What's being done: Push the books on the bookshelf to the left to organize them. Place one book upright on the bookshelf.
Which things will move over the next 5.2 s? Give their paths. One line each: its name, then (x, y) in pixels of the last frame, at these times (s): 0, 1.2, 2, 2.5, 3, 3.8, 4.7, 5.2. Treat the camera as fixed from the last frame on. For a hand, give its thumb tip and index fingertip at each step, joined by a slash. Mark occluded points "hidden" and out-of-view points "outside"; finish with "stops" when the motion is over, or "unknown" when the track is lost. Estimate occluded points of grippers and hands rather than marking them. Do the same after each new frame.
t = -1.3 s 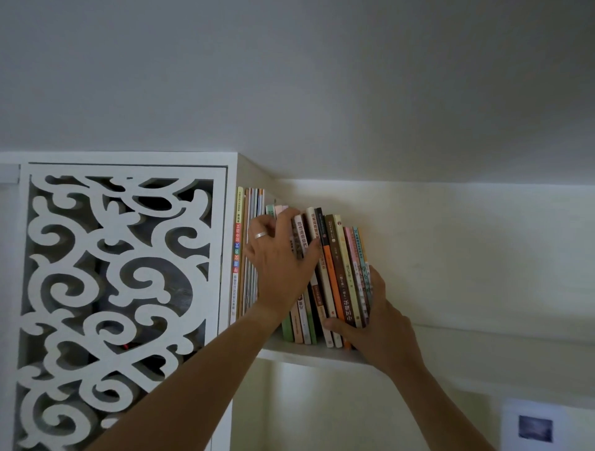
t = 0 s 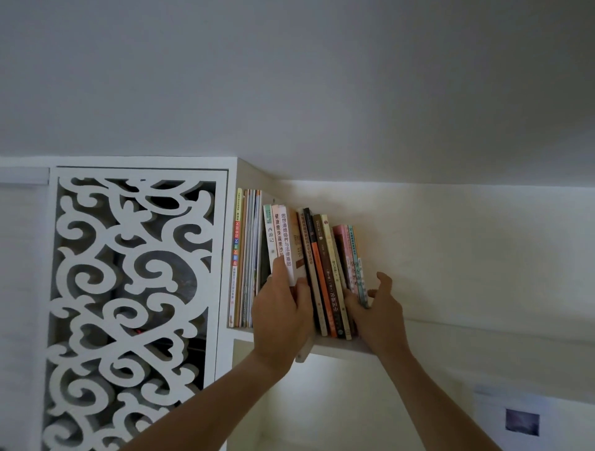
white and orange textbook: (291, 268) (413, 261) (342, 271) (345, 275) (345, 275) (345, 275) (338, 276) (333, 265)
thin yellow picture book: hidden (426, 247) (379, 268) (367, 277) (377, 292) (359, 267) hidden hidden
bunch of thin pink and teal books: (353, 268) (446, 265) (405, 267) (388, 282) (370, 257) (372, 280) (351, 276) (347, 269)
row of assorted paperback books: (318, 272) (318, 272) (318, 272) (318, 272) (318, 272) (318, 272) (306, 263) (302, 264)
left hand: (302, 271)/(295, 268) (370, 271)/(358, 260) (378, 274)/(369, 276) (365, 266)/(376, 279) (347, 229)/(355, 261) (379, 282)/(365, 242) (355, 304)/(331, 256) (311, 280)/(279, 254)
right hand: (346, 289)/(377, 270) (410, 293)/(433, 293) (385, 299)/(403, 283) (386, 311)/(383, 288) (386, 305)/(374, 281) (381, 322)/(381, 277) (348, 332)/(357, 293) (316, 314)/(355, 295)

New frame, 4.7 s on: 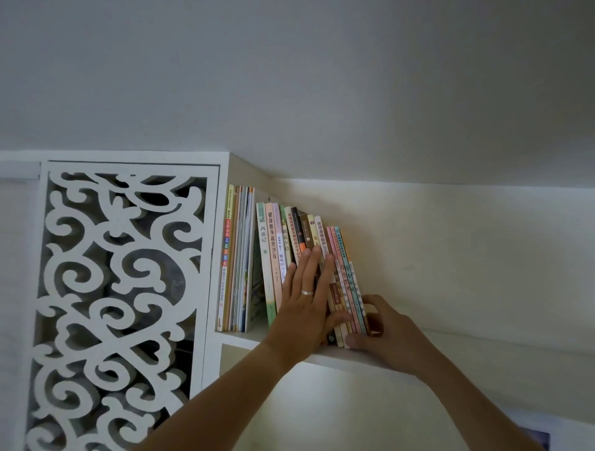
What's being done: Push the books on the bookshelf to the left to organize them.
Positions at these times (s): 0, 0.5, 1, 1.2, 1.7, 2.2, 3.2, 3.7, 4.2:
white and orange textbook: (330, 279) (325, 268) (310, 268) (317, 265) (322, 267) (314, 267) (318, 271) (311, 270) (312, 270)
bunch of thin pink and teal books: (348, 279) (343, 272) (332, 268) (337, 267) (343, 263) (336, 265) (336, 267) (329, 277) (328, 276)
row of assorted paperback books: (296, 265) (294, 267) (285, 267) (286, 266) (289, 262) (286, 264) stops
left hand: (351, 310)/(326, 258) (304, 283)/(271, 255) (292, 291)/(263, 254) (295, 294)/(263, 254) (297, 296)/(271, 256) (304, 303)/(281, 259) (305, 307)/(287, 263) (303, 311)/(294, 264) (312, 317)/(296, 264)
right hand: (342, 339)/(354, 298) (308, 319)/(351, 300) (286, 324)/(331, 291) (295, 327)/(335, 277) (303, 322)/(358, 263) (292, 329)/(351, 262) (295, 330)/(348, 263) (306, 336)/(339, 263) (312, 337)/(339, 265)

